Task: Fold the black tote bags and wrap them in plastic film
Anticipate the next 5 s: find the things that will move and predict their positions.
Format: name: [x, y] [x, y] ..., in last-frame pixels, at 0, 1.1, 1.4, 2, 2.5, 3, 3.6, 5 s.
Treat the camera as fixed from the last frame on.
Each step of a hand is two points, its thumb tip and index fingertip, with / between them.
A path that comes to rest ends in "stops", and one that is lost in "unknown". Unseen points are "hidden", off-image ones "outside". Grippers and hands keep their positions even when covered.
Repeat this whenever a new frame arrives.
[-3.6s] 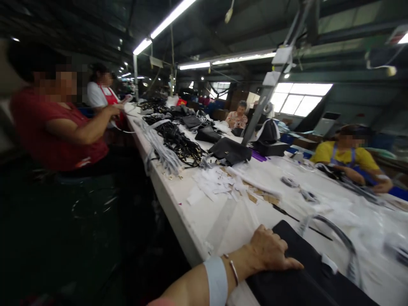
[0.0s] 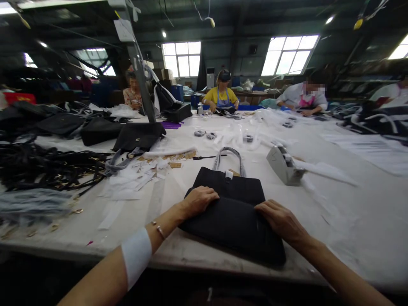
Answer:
black tote bag: [229, 212] [232, 195] [231, 188] [230, 192] [229, 189] [227, 189] [227, 188] [232, 184]
left hand: [212, 200]/[218, 199] [195, 196]/[200, 187] [201, 179]/[199, 181] [221, 188]/[221, 174] [226, 186]/[224, 175] [226, 186]/[226, 178] [227, 185]/[231, 182] [217, 187]/[225, 177]
right hand: [264, 211]/[255, 212] [272, 214]/[263, 203] [268, 185]/[262, 192] [263, 194]/[257, 184] [230, 186]/[231, 178] [232, 185]/[233, 177] [232, 182]/[232, 178] [221, 199]/[219, 199]

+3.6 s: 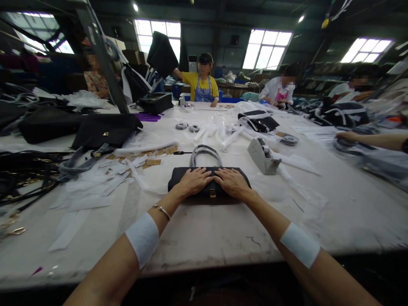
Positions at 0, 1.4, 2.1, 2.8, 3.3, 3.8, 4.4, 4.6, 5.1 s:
black tote bag: [210, 184] [215, 179] [211, 177] [208, 172] [208, 171] [208, 177] stops
left hand: [210, 181]/[214, 177] [199, 183]/[207, 172] [198, 176]/[204, 169] [197, 172]/[203, 166] [197, 172]/[203, 166] [200, 186]/[205, 172] [208, 190]/[210, 174] stops
right hand: [214, 177]/[214, 173] [204, 195]/[202, 196] [200, 190]/[199, 192] [216, 231]/[213, 227] [205, 190]/[212, 187] [221, 218]/[212, 206] [215, 224]/[204, 214] [211, 217]/[204, 217] [207, 210]/[206, 212]

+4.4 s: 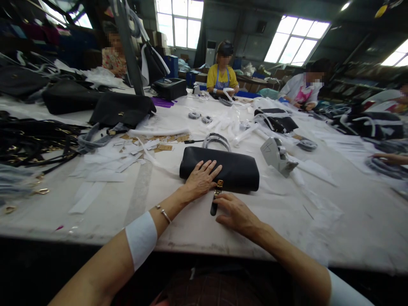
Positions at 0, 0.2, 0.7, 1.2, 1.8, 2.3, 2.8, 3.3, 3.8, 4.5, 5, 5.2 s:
right hand: [221, 215]/[212, 204] [218, 208]/[211, 206] [215, 200]/[214, 203] [223, 214]/[221, 215] [222, 198]/[217, 198] [222, 188]/[219, 188] [222, 186]/[219, 185] [223, 184]/[220, 184] [222, 181]/[224, 182] [237, 184]/[230, 177] [228, 181]/[222, 174] [260, 185]/[257, 183]

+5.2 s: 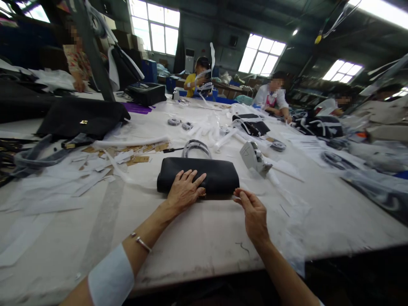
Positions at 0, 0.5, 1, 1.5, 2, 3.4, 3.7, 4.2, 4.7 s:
translucent plastic film strip: [140, 184] [140, 184] [241, 181] [246, 181] [251, 185] [216, 179] [216, 179] [215, 178] [203, 176]
left hand: [203, 187]/[205, 175] [202, 187]/[205, 174] [202, 187]/[206, 174] [203, 188]/[206, 175] [203, 188]/[206, 175] [195, 175]/[190, 178] [186, 173]/[186, 178] [183, 174]/[183, 177] [183, 174]/[183, 178]
right hand: [240, 193]/[238, 190] [246, 179]/[246, 181] [240, 174]/[242, 177] [255, 178]/[254, 181] [255, 178]/[255, 180] [193, 179]/[191, 168] [189, 182]/[193, 167] [188, 185]/[191, 170] [213, 174]/[208, 168]

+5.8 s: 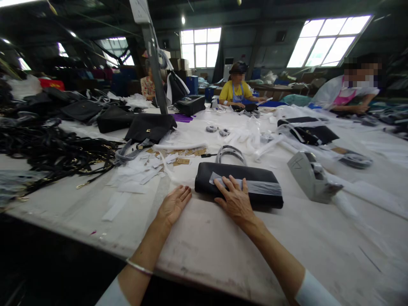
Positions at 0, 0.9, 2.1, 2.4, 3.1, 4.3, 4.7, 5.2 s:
translucent plastic film strip: [242, 184] [238, 184] [242, 185] [241, 182] [237, 186] [237, 187] [236, 184] [232, 185]
left hand: [184, 190]/[182, 186] [211, 182]/[209, 186] [217, 182]/[215, 185] [216, 183]/[213, 184] [219, 180]/[217, 182] [225, 181]/[228, 183] [240, 201]/[245, 188] [247, 212]/[252, 189]
right hand: [217, 196]/[215, 181] [216, 197]/[214, 182] [215, 199]/[218, 182] [231, 185]/[232, 183] [242, 182]/[237, 184] [249, 186]/[250, 191] [252, 184]/[251, 188] [272, 183]/[271, 189]

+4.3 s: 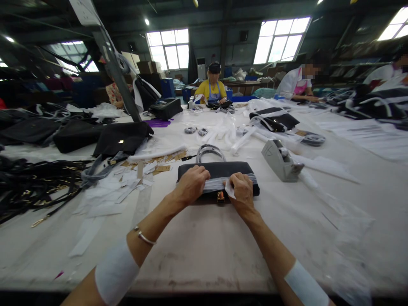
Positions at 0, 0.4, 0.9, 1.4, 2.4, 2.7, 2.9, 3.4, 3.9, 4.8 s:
black tote bag: [218, 181] [217, 180] [213, 180] [213, 180] [213, 180] [213, 180] [213, 181] [213, 179] [211, 179] [209, 181]
left hand: [205, 181]/[208, 183] [222, 197]/[225, 185] [230, 207]/[231, 183] [232, 203]/[233, 180] [232, 203]/[235, 181] [232, 203]/[235, 181] [232, 203]/[235, 181] [232, 197]/[233, 182] [232, 194]/[234, 183] [233, 195]/[238, 182]
right hand: [229, 181]/[231, 186] [230, 179]/[231, 183] [247, 174]/[248, 181] [250, 174]/[254, 178] [256, 173]/[251, 173] [259, 174]/[255, 175] [264, 170]/[261, 171] [237, 198]/[230, 180] [238, 197]/[235, 179] [308, 157]/[304, 160]

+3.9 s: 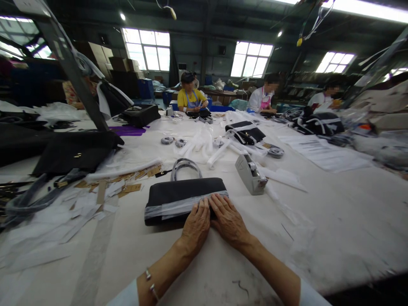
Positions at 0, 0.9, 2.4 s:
piece of clear tape: hidden [268, 178] [243, 188]
right hand: [213, 217]/[209, 199] [271, 173]/[269, 175] [246, 189]/[248, 194]

